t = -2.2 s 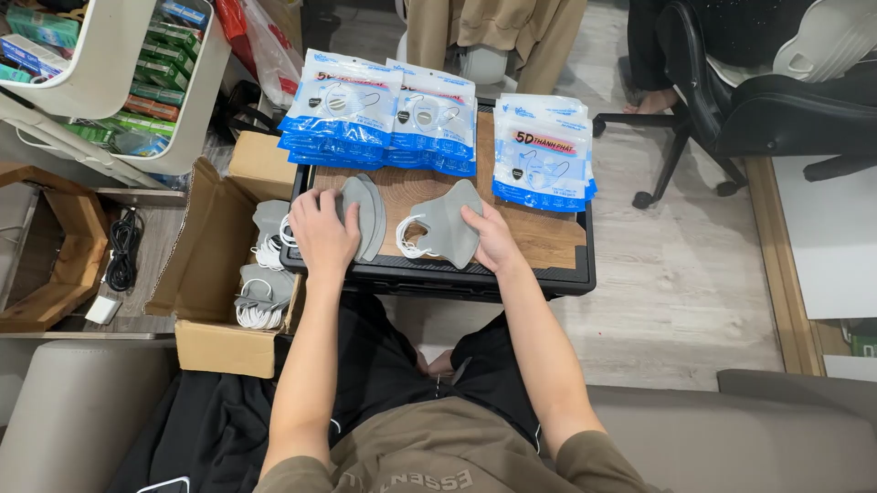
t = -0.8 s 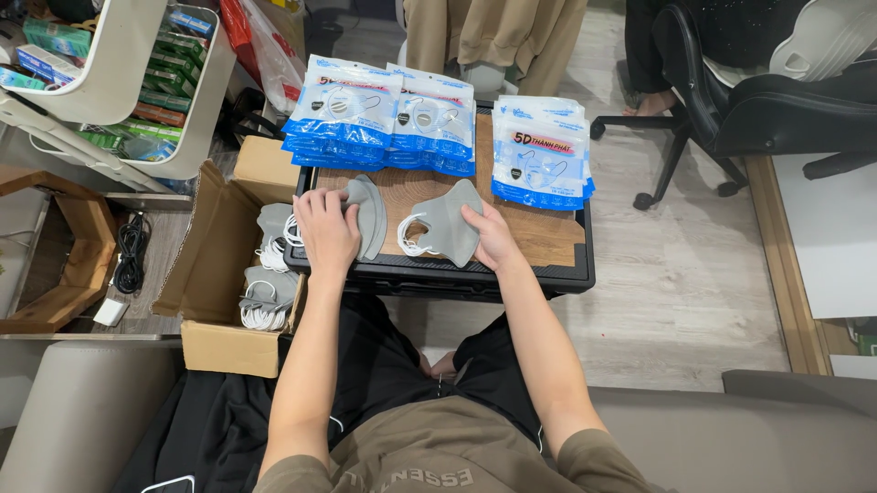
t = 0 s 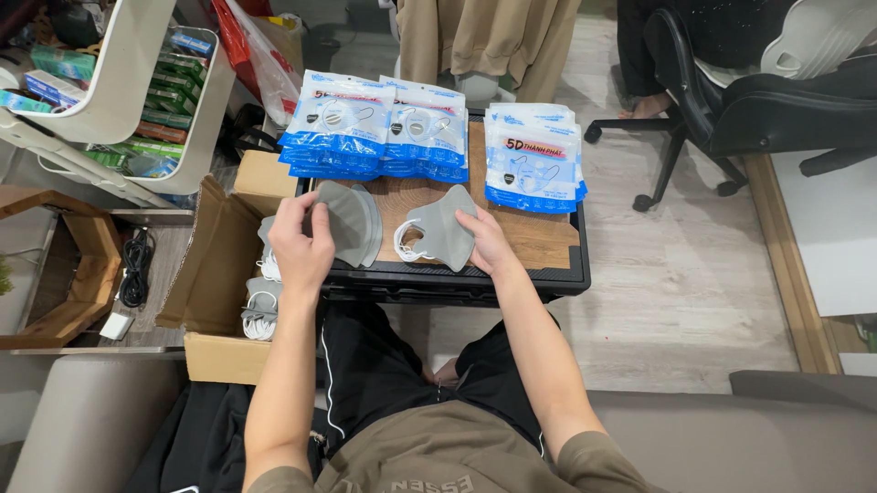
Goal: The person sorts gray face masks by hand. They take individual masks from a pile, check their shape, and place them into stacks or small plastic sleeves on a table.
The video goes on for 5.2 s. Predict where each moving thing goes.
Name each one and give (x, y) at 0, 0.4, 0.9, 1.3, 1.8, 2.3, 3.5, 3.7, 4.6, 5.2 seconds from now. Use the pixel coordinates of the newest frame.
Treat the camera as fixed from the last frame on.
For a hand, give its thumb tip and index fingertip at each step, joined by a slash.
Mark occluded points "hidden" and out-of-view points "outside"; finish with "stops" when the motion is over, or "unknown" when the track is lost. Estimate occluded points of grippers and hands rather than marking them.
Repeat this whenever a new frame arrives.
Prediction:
small stack of gray masks: (443, 230) (458, 227) (456, 228) (458, 229) (449, 227) (442, 228) (460, 229) (461, 228) (454, 241) (432, 215)
gray face mask: (343, 220) (420, 230) (454, 228) (457, 228) hidden hidden hidden hidden hidden hidden
gray face mask: hidden (344, 225) (344, 225) (344, 225) (344, 225) (350, 224) (458, 229) (461, 227) hidden hidden
left hand: (319, 203)/(324, 198) (410, 204)/(414, 193) (447, 201)/(443, 198) (451, 201)/(446, 197) (425, 196)/(425, 198) (352, 217)/(334, 205) (450, 213)/(447, 200) (451, 212)/(450, 199) (479, 188)/(478, 174) (516, 179)/(523, 176)
right hand: (456, 211)/(450, 199) (458, 211)/(452, 197) (477, 198)/(452, 195) (476, 199)/(453, 196) (457, 214)/(453, 198) (455, 215)/(452, 199) (476, 197)/(451, 194) (477, 196)/(450, 195) (440, 223)/(443, 198) (459, 215)/(465, 195)

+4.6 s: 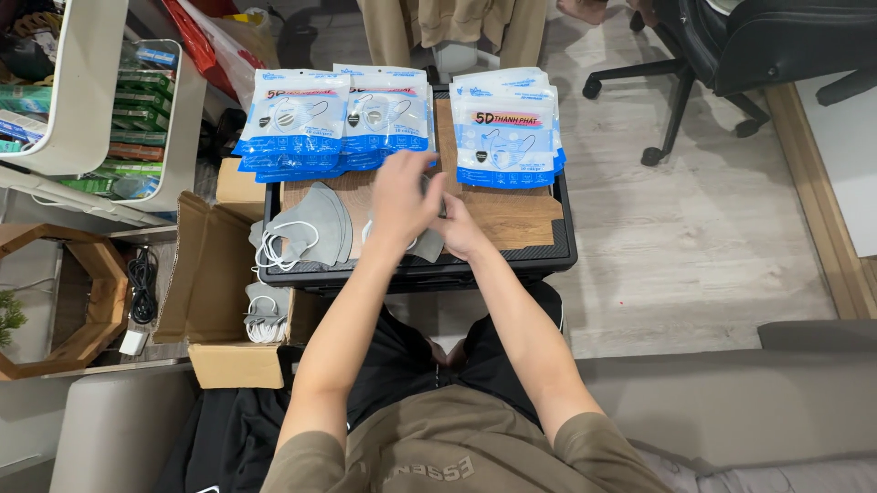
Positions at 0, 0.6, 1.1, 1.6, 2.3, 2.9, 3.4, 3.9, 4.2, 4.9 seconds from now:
small stack of gray masks: (428, 230) (400, 207) (417, 212) (436, 217) (422, 228) (446, 246) (442, 237) (456, 234) hidden hidden
blue and white plastic mask pouch: (504, 138) (498, 137) (396, 211) (375, 234) (364, 237) (361, 223) (380, 220) (401, 209) (405, 224) (432, 274)
left hand: (442, 174)/(438, 159) (483, 158)/(490, 154) (320, 224)/(349, 211) (425, 245)/(412, 212) (401, 241)/(410, 237) (403, 238)/(396, 235) (411, 250)/(420, 219) (429, 251)/(436, 220) (425, 255)/(427, 229) (417, 299)/(425, 279)
right hand: (409, 214)/(411, 187) (427, 203)/(432, 181) (411, 212)/(418, 195) (414, 222)/(413, 209) (416, 237)/(413, 208) (457, 246)/(454, 220) (425, 237)/(434, 233) (431, 227)/(445, 220) (417, 243)/(438, 228) (471, 273)/(480, 236)

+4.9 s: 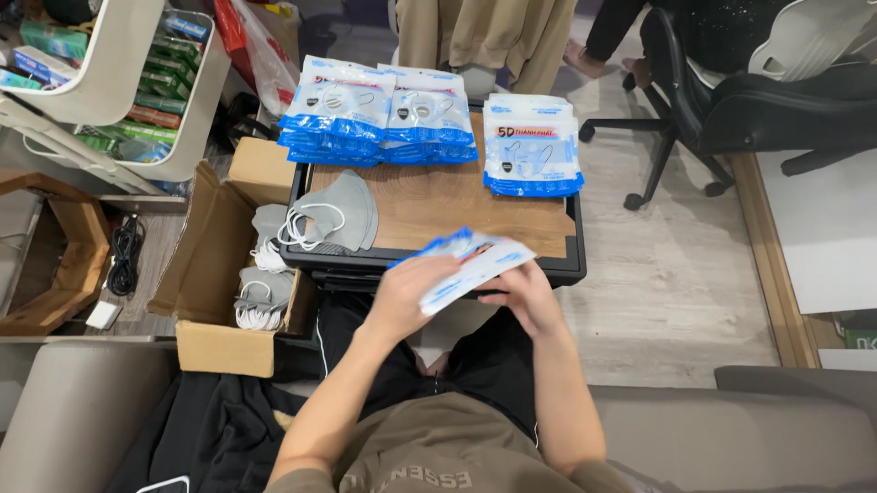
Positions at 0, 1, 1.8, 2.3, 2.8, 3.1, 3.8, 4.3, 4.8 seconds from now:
blue and white plastic mask pouch: (463, 266) (437, 303) (439, 293) (440, 297) (441, 300) (442, 300) (442, 301) (436, 302) (424, 297)
left hand: (454, 285)/(464, 266) (414, 293)/(419, 289) (417, 286)/(420, 287) (423, 288)/(426, 291) (428, 292)/(432, 294) (428, 292)/(431, 294) (438, 297)/(442, 299) (437, 296)/(440, 301) (400, 280)/(401, 287)
right hand: (499, 269)/(503, 239) (480, 299)/(482, 302) (475, 287)/(481, 293) (467, 295)/(473, 300) (456, 297)/(464, 299) (458, 296)/(465, 301) (449, 295)/(453, 302) stops

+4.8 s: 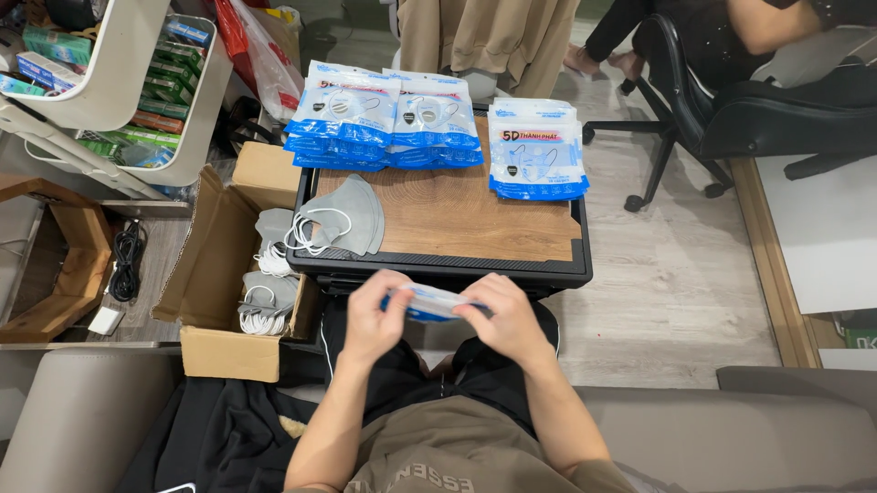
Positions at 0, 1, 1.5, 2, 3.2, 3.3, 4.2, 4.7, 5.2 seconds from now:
thick bundle of gray masks: (273, 234) (273, 234) (273, 234) (273, 234) (273, 234) (273, 234) (280, 222) (274, 214) (212, 174)
left hand: (409, 285)/(410, 292) (366, 239)/(359, 225) (360, 226)/(356, 217) (348, 207)/(345, 199) (273, 285)/(249, 280) (262, 268)/(244, 266) (301, 242)/(273, 245) (301, 229)/(268, 233) (266, 228)/(221, 214)
right hand: (453, 304)/(461, 306) (707, 435)/(725, 450) unknown

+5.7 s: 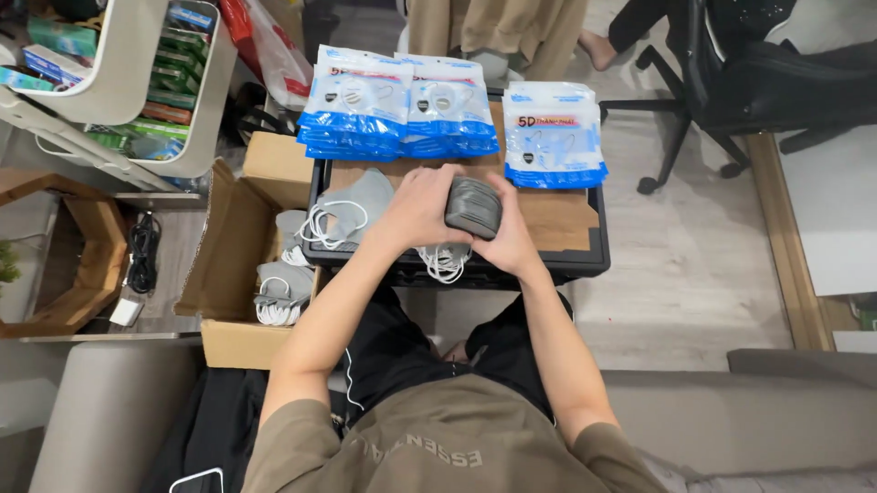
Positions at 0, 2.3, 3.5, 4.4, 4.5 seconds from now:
thick bundle of gray masks: (470, 210) (376, 204) (387, 199) stops
left hand: (476, 246)/(459, 176) (376, 194)/(366, 164) (483, 201)/(473, 192) (352, 185)/(357, 147) (351, 185)/(355, 147)
right hand: (459, 241)/(487, 175) outside (480, 206)/(480, 197) stops

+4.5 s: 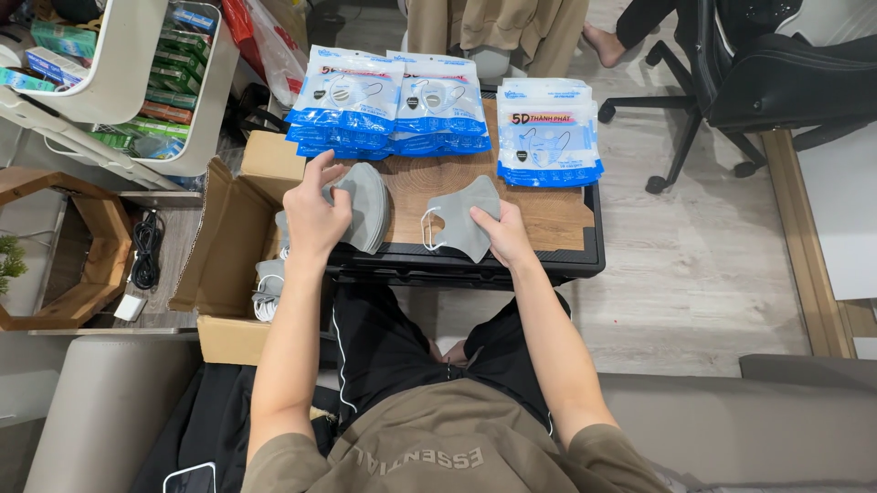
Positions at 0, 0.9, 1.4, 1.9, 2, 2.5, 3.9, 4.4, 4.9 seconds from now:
gray face mask: (463, 219) (463, 218) (478, 220) (473, 224) (473, 223) (472, 221) (464, 219) (465, 220) (488, 216)
gray face mask: (356, 203) (355, 203) (436, 205) (469, 218) (469, 219) (469, 217) (465, 218) (465, 218) (486, 216)
gray face mask: hidden hidden hidden (353, 206) (353, 206) (353, 206) (359, 205) (357, 204) (459, 219)
left hand: (332, 191)/(334, 153) (346, 184)/(341, 174) (426, 180)/(429, 171) (466, 198)/(460, 192) (467, 199)/(460, 190) (461, 193)/(458, 199) (353, 184)/(344, 173) (345, 179)/(341, 177) (455, 191)/(453, 186)

